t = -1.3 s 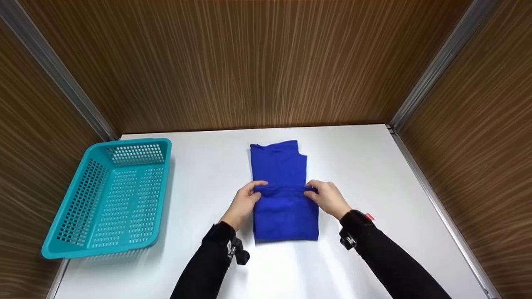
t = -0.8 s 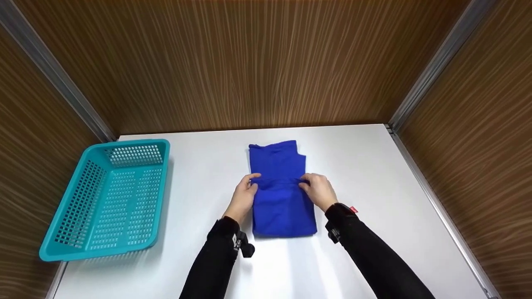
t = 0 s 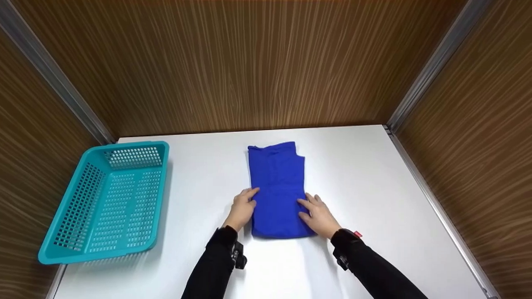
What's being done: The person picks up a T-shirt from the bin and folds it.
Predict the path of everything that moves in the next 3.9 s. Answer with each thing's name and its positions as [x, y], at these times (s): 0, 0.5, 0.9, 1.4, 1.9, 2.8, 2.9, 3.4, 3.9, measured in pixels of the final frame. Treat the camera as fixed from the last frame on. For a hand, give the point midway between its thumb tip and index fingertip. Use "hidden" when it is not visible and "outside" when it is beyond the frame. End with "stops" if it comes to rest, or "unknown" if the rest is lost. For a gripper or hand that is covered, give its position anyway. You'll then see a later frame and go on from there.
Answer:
blue T-shirt: [278, 191] [279, 191] [278, 191] [277, 190] [277, 195] [282, 216] stops
left hand: [261, 192] [262, 194] [267, 215] [263, 228] [258, 210] [263, 207] [262, 207] [260, 205] [279, 205]
right hand: [305, 204] [310, 200] [303, 217] [307, 219] [303, 223] [309, 194] [309, 194] [310, 201] [288, 200]

